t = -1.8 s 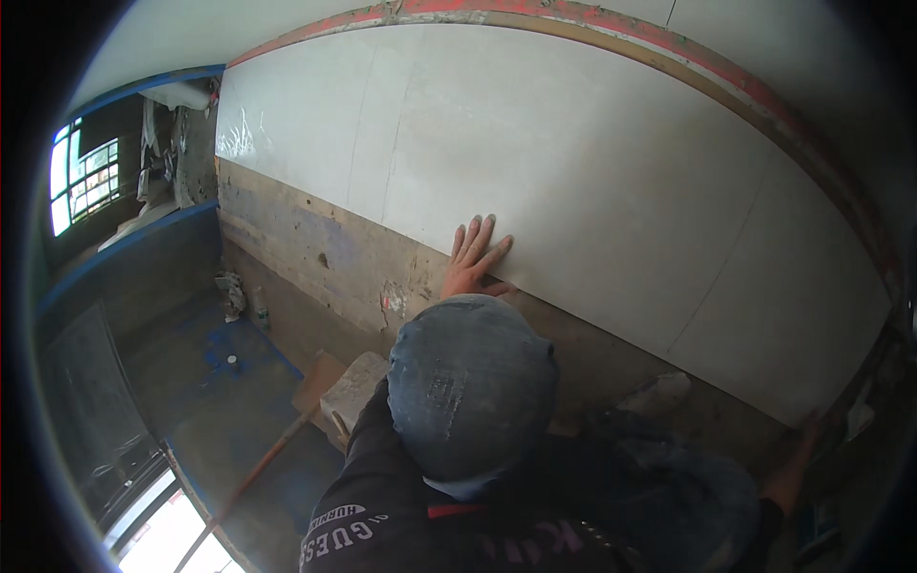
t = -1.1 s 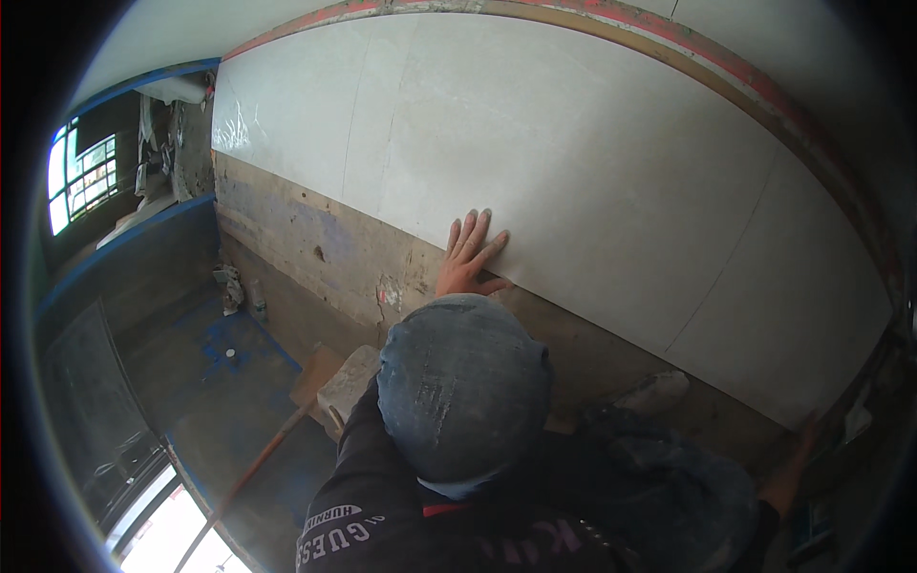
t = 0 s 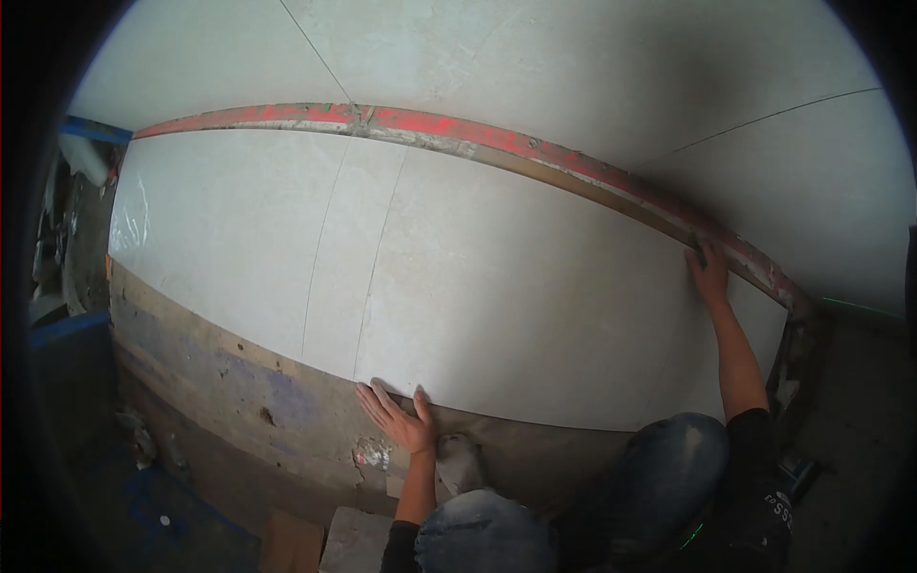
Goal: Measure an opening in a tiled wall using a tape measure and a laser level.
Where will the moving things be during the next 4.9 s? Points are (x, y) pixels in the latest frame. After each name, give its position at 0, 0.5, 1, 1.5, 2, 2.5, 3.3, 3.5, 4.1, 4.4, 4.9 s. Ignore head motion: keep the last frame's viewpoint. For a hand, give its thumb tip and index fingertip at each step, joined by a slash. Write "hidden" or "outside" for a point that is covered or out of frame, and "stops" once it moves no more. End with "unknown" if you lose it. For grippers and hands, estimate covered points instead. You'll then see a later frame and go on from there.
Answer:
large white rectangular tile: (573, 294) (562, 294) (567, 298) (556, 290) (544, 297) (541, 301) (531, 313) (538, 289) (533, 289) (536, 296) (528, 322)
right hand: (689, 252)/(700, 238) (553, 201)/(557, 196) (425, 135)/(428, 136) (429, 136)/(429, 137) (427, 134)/(419, 136) (428, 137)/(425, 137) (429, 150)/(417, 141) (446, 145)/(435, 131) (436, 147)/(429, 132) (422, 156)/(417, 138) (400, 187)/(394, 164)

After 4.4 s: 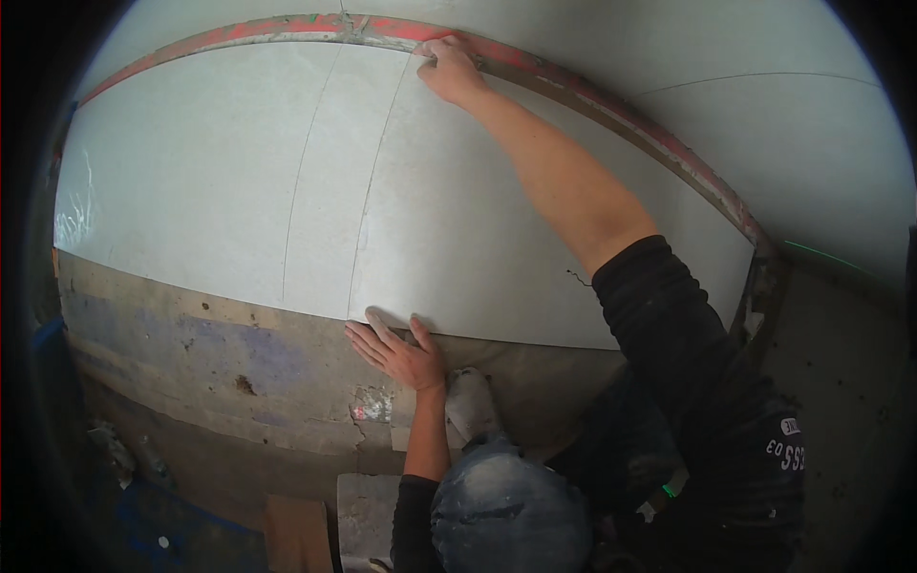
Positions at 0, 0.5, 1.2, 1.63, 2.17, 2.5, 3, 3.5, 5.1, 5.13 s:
large white rectangular tile: (527, 222) (537, 242) (579, 223) (606, 228) (602, 227) (610, 231) (602, 227) (594, 224) (564, 218) (546, 219)
right hand: (420, 72)/(414, 55) (402, 100)/(396, 76) (397, 180)/(395, 146) (445, 70)/(440, 58) (424, 68)/(413, 59) (425, 74)/(409, 65) (424, 68)/(413, 58) (429, 77)/(420, 53) (699, 309)/(702, 312) (701, 309)/(704, 315)

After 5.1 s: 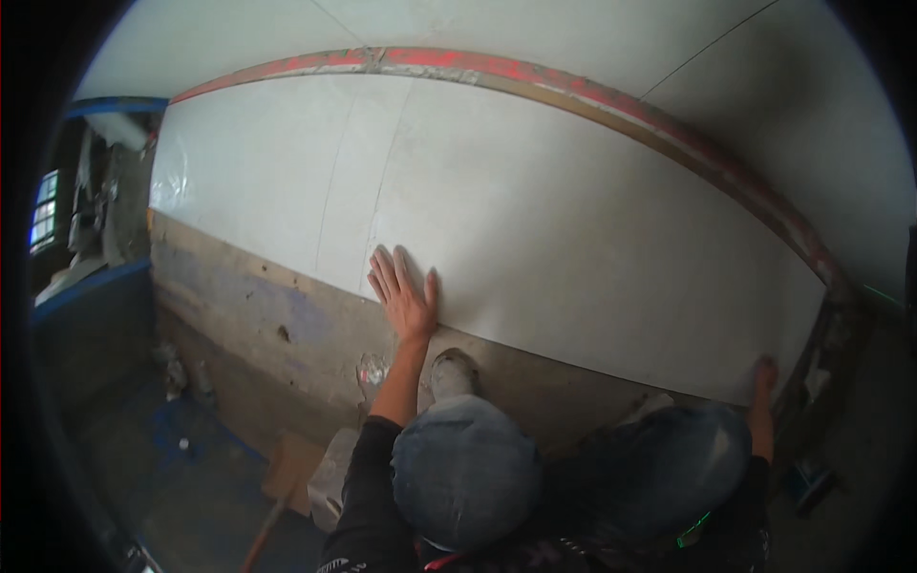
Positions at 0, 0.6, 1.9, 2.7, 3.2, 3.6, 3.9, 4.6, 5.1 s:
large white rectangular tile: (595, 229) (580, 234) (583, 235) (595, 229) (575, 238) (567, 234) (582, 231) (556, 224) (544, 228)
left hand: (429, 272)/(395, 249) (415, 244)/(380, 235) (404, 245)/(368, 238) (423, 303)/(399, 277) stops
right hand: (764, 352)/(767, 359) (796, 357)/(800, 361) (783, 340)/(791, 340) (481, 96)/(477, 77) (436, 83)/(428, 80) (441, 81)/(437, 79) (442, 81)/(436, 77) (436, 70)/(442, 64) (483, 115)/(492, 104)

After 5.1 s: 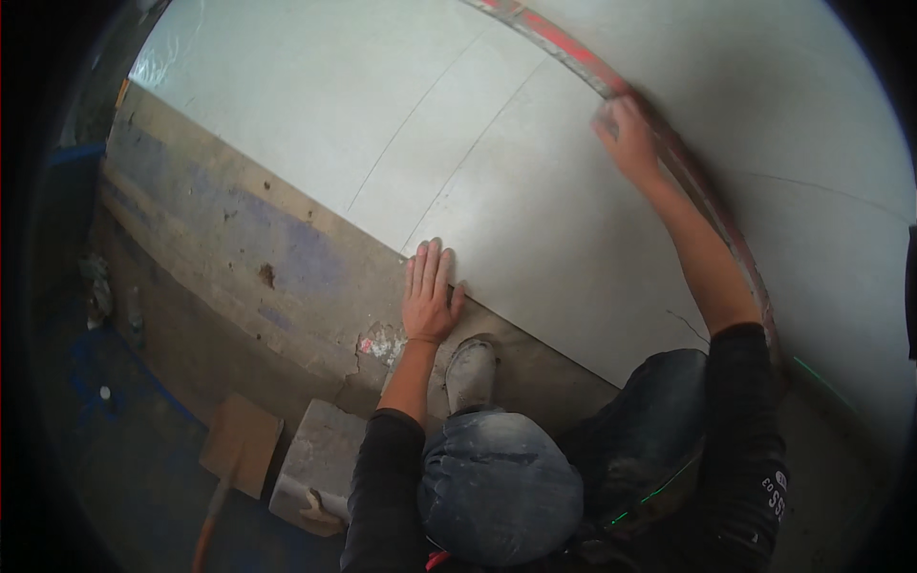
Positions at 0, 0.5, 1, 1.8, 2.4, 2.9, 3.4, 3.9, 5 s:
large white rectangular tile: (580, 236) (600, 229) stops
left hand: (461, 285)/(447, 248) (435, 244)/(416, 214) (629, 366)/(602, 320) (832, 537)/(813, 543) (794, 533)/(786, 538) (790, 525)/(785, 522) outside outside outside
right hand: (598, 123)/(608, 118) (705, 312)/(686, 299) (725, 367)/(714, 354) outside/(581, 568) outside outside/(618, 571) outside outside/(727, 549) (791, 391)/(814, 372)

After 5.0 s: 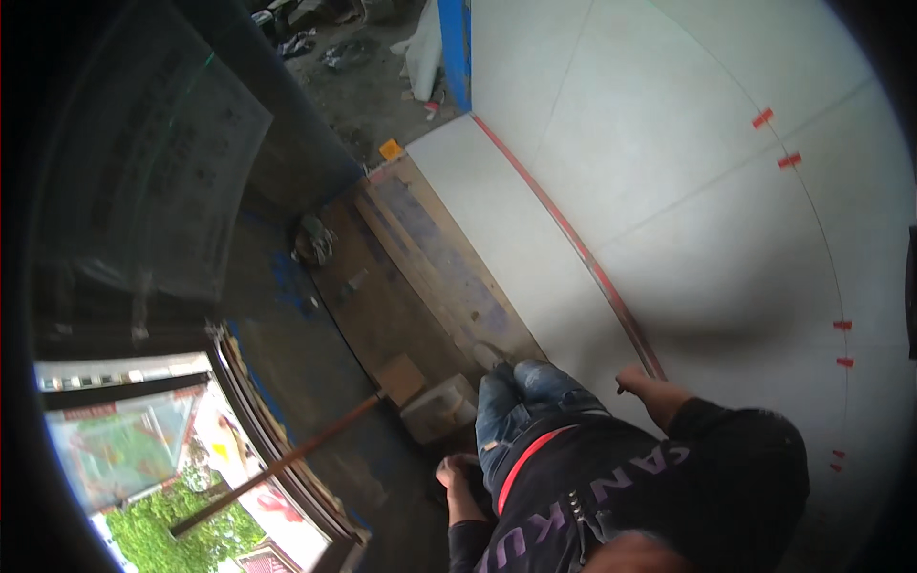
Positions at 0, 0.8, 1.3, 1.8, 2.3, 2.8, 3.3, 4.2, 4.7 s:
long thin grey strip: hidden hidden hidden outside outside outside (320, 0) (311, 31) (307, 51)
left hand: (448, 447)/(456, 452) (350, 192)/(353, 195) (345, 81)/(348, 86) (333, 38)/(334, 41) (335, 15)/(336, 18) (312, 12)/(313, 16) outside (292, 43)/(301, 46) (306, 30)/(306, 35)
right hand: (616, 382)/(623, 384) (508, 97)/(515, 98) (534, 46)/(546, 50) (404, 32)/(408, 36) outside outside outside (324, 41)/(322, 43) (316, 37)/(316, 41)

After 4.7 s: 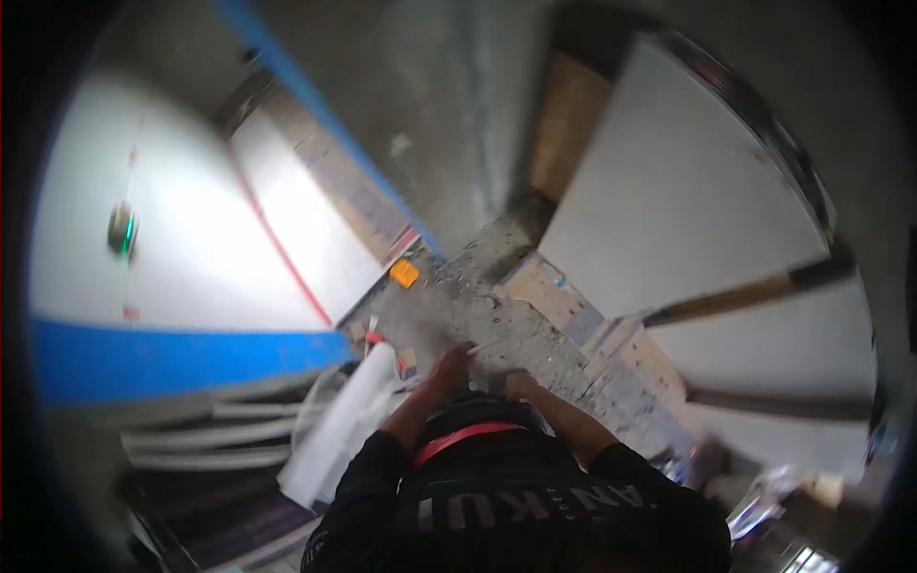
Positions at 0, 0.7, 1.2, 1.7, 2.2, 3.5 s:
long thin grey strip: (489, 345) (402, 377) (419, 377) (420, 384) (386, 351) (250, 205)
left hand: (466, 356)/(467, 349) (476, 358)/(481, 357) (476, 357)/(480, 353) (480, 360)/(482, 356) (408, 310)/(405, 310) (237, 194)/(241, 201)
right hand: (502, 394)/(503, 390) (481, 372)/(464, 366) (487, 352)/(481, 349) (490, 353)/(492, 350) (469, 339)/(466, 334) (305, 157)/(310, 160)

